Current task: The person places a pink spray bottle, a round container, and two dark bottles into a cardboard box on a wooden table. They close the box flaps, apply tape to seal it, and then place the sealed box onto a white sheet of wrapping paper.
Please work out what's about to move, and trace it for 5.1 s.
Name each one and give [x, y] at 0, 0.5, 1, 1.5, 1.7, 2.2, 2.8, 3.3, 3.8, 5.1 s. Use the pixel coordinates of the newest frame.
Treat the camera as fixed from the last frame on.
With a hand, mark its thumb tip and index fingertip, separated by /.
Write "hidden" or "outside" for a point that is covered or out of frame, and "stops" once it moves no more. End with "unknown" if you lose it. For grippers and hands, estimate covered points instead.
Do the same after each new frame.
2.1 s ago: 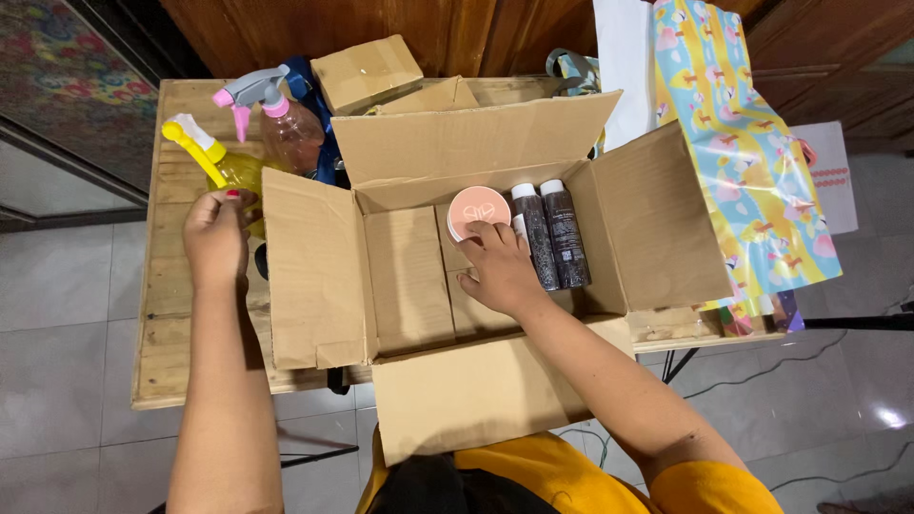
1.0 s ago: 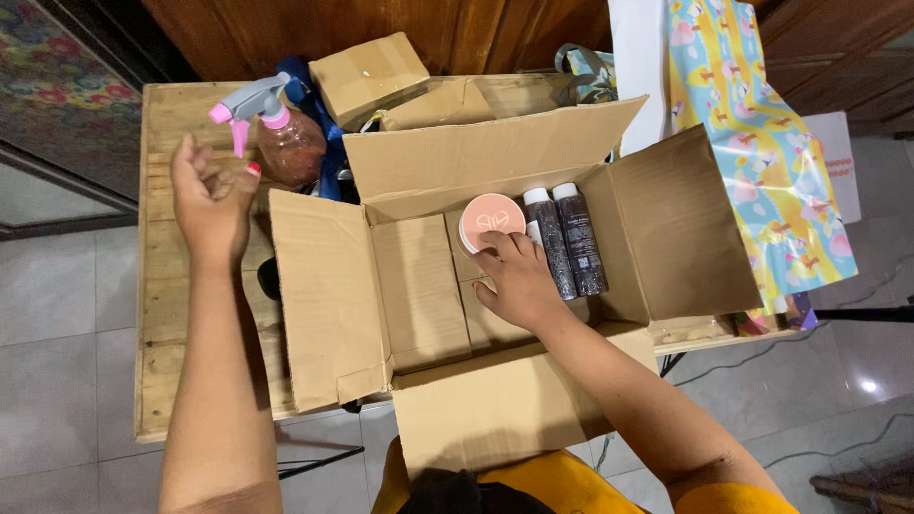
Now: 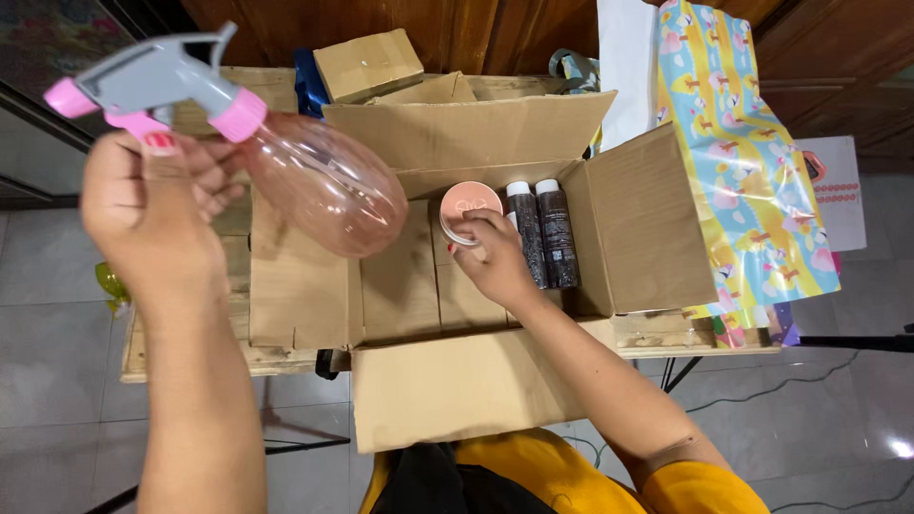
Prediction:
pink spray bottle: [303, 168] [502, 265] [591, 261] [462, 264] [434, 274] [438, 264] [469, 271] [433, 247] [415, 246] [469, 279]
large Rio cardboard box: [468, 264] [468, 264] [472, 260] [470, 258] [467, 264] [473, 245] [493, 246] [476, 244] [483, 245] [475, 250]
left hand: [161, 140]/[184, 148] [428, 236]/[439, 244] [468, 335]/[433, 317] [370, 339]/[367, 330] [297, 319]/[217, 304] [380, 325]/[326, 248] [405, 309]/[414, 263] [342, 299]/[332, 267] [366, 322]/[353, 278] [343, 332]/[342, 322]
right hand: [455, 249]/[456, 227] [503, 339]/[540, 231] [630, 285]/[594, 250] [486, 268]/[479, 243] [453, 278]/[452, 256] [458, 273]/[463, 251] [482, 255]/[481, 226] [465, 263]/[473, 236] [425, 273]/[461, 226] [684, 266]/[684, 239]

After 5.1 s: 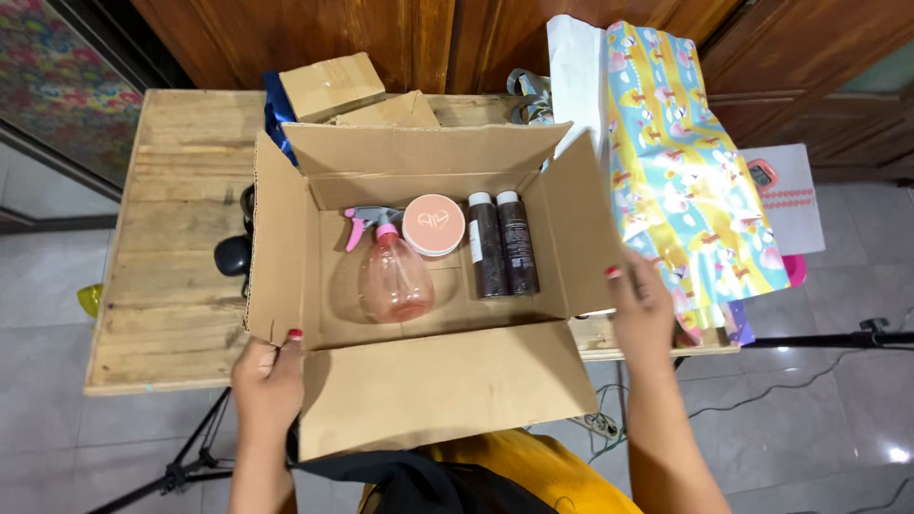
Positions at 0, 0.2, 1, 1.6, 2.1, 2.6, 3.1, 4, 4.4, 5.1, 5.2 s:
pink spray bottle: [394, 273] [394, 273] [394, 273] [394, 273] [357, 272] [336, 299] [341, 290] [341, 290] [341, 290] [341, 290] [342, 279]
large Rio cardboard box: [431, 264] [414, 275] [361, 281] [411, 255] [424, 256] [428, 255] [428, 256] [415, 258] [410, 259] [422, 263] [422, 263]
round peach-lidded container: [433, 224] [433, 224] [433, 224] [433, 224] [433, 224] [433, 224] [393, 236] [383, 229] stops
dark bottle with white cap: [486, 246] [486, 246] [486, 246] [486, 246] [486, 246] [486, 246] [486, 246] [438, 236] [441, 231] [458, 231] [458, 231]
dark bottle with white cap: [517, 244] [517, 244] [517, 244] [517, 244] [517, 244] [517, 244] [517, 244] [479, 216] [485, 219] [497, 232] [497, 232]
left hand: [297, 342]/[297, 333] [275, 365]/[274, 371] [208, 422]/[212, 437] [298, 354]/[300, 354] [304, 358]/[283, 322] [306, 359]/[285, 324] [309, 361]/[286, 324] [300, 362]/[279, 326] [300, 362]/[278, 329] [400, 354]/[390, 330] [401, 319]/[380, 286]
right hand: [616, 271]/[615, 246] [575, 291]/[580, 256] [566, 237]/[564, 212] [473, 276]/[475, 240] [365, 311]/[372, 243] [349, 313]/[350, 265] [396, 271]/[414, 203] [441, 249]/[454, 191] [450, 278]/[458, 221] [415, 267]/[412, 211] [399, 274]/[393, 208]

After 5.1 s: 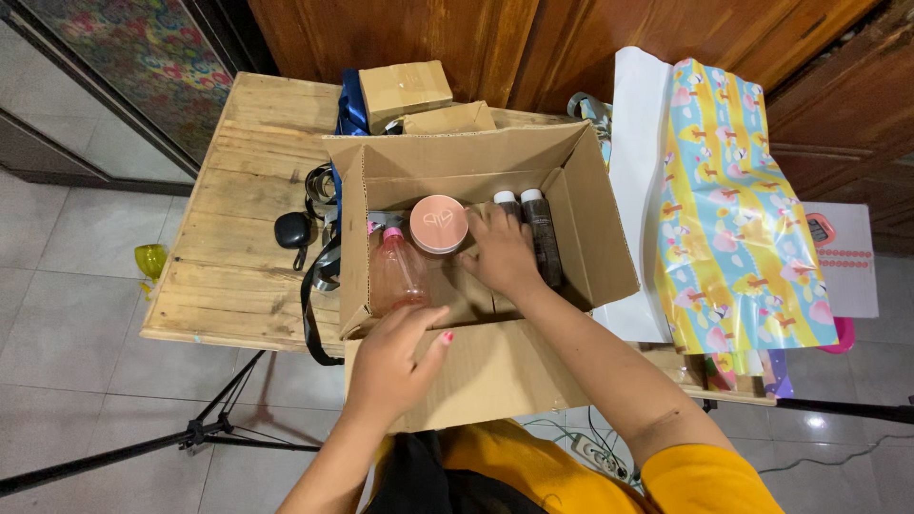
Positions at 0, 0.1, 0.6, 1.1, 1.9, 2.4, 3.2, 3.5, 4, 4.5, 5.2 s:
pink spray bottle: [397, 271] [395, 261] [413, 275] [431, 273] [445, 271] [454, 271] [472, 267] stops
round peach-lidded container: [438, 223] [439, 222] [470, 226] [472, 225] [475, 223] [486, 222] stops
left hand: [441, 339]/[435, 314] [446, 306]/[430, 272] [436, 305]/[393, 253] [425, 309]/[415, 257] [431, 309]/[427, 258] [443, 306]/[427, 254] [384, 325]/[367, 290] [406, 334]/[399, 311] [344, 374]/[365, 326] [351, 322]/[344, 325] [375, 315]/[372, 282]
right hand: [462, 262]/[469, 208] [446, 266]/[451, 203] [468, 262]/[484, 219] [470, 260]/[485, 222] [471, 265]/[483, 218] [637, 274]/[668, 244] [520, 315]/[530, 271] [522, 322]/[528, 286] [608, 342]/[579, 310] [586, 295]/[587, 282] [587, 291]/[614, 259]

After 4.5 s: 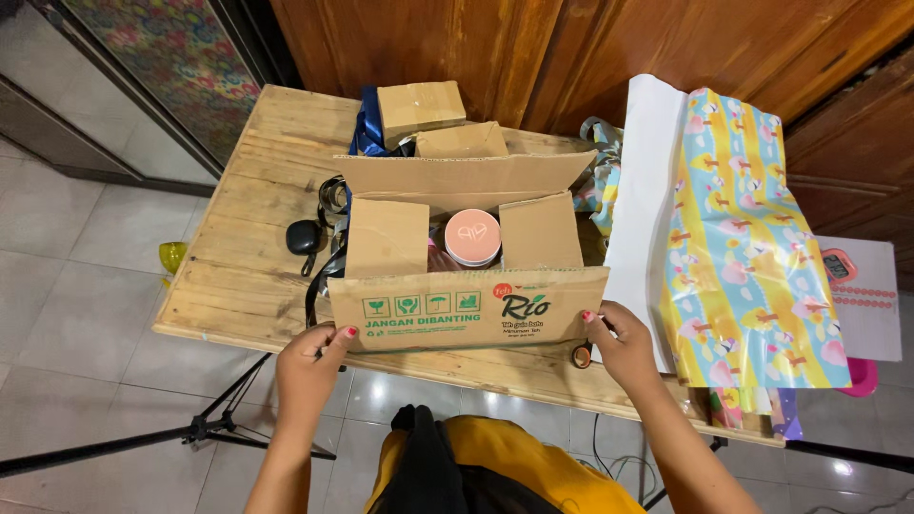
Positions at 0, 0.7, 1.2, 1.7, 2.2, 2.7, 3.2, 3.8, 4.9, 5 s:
scrap of clear tape: hidden hidden hidden hidden hidden hidden [426, 255] [422, 253] [455, 274] [474, 286]
left hand: [349, 328]/[344, 330] [374, 323]/[373, 290] [444, 310]/[411, 270] [442, 305]/[409, 266] [445, 305]/[438, 264] [427, 267]/[422, 236] [418, 256]/[425, 249] [419, 253]/[423, 244] [451, 285]/[459, 266] [463, 293]/[478, 274]
right hand: [584, 315]/[586, 302] [585, 311]/[613, 281] [552, 245]/[573, 202] [500, 256]/[496, 212] [480, 284]/[484, 239] [486, 311]/[495, 272] [484, 314]/[493, 276] [484, 313]/[493, 278] [499, 291]/[509, 271] [500, 300]/[509, 284]

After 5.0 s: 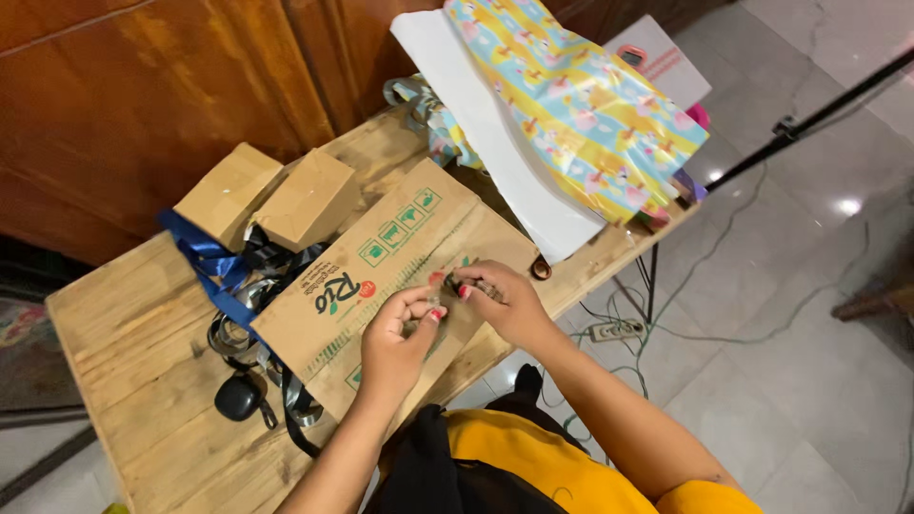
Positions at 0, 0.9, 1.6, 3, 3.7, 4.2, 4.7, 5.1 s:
scrap of clear tape: [437, 303] [626, 386] [775, 441] [859, 500] [854, 506] [836, 499] [806, 510] [832, 496]
left hand: [434, 316]/[430, 291] [620, 392]/[625, 374] [770, 448]/[773, 429] [824, 493]/[834, 473] [838, 509]/[844, 477] [797, 487]/[810, 461] [800, 505]/[817, 478] [803, 487]/[819, 460]
right hand: [466, 293]/[460, 275] [642, 391]/[633, 388] [783, 448]/[781, 448] outside/[908, 513] outside/[868, 512] [875, 506]/outside outside outside/[866, 498]

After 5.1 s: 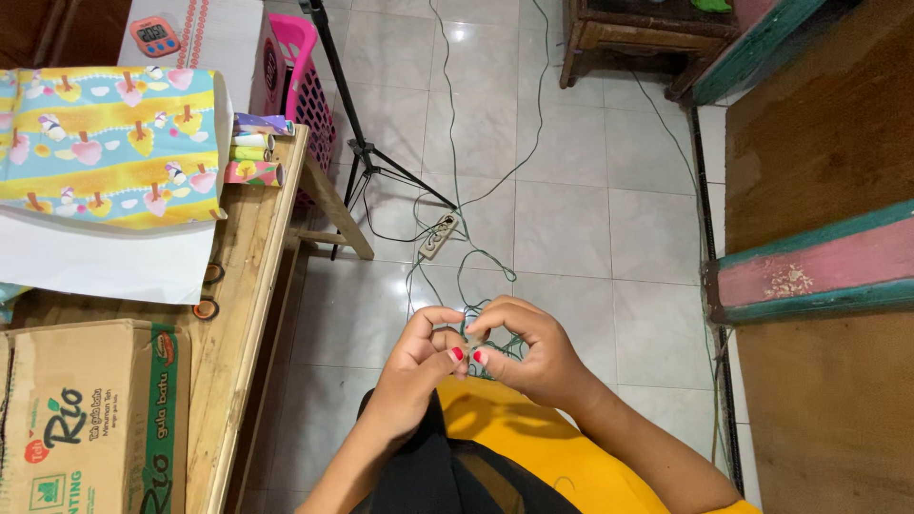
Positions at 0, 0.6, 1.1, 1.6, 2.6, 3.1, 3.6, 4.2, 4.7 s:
large Rio cardboard box: [79, 424] [79, 424] [79, 424] [79, 424] [54, 479] [18, 513] [68, 482] [107, 473] [96, 467]
scrap of clear tape: [468, 351] [428, 348] hidden hidden hidden hidden hidden hidden hidden
left hand: [457, 356]/[463, 322] [426, 368]/[430, 360] [332, 416]/[313, 380] [145, 493]/[104, 472] [102, 503]/outside outside outside [196, 498]/outside outside
right hand: [482, 353]/[479, 338] [425, 326]/[438, 334] [330, 357]/[337, 353] [319, 337]/[346, 334] [165, 373]/[152, 360] [106, 437]/[123, 417] [226, 457]/[184, 455] [227, 487]/[183, 460] [202, 465]/[170, 461]

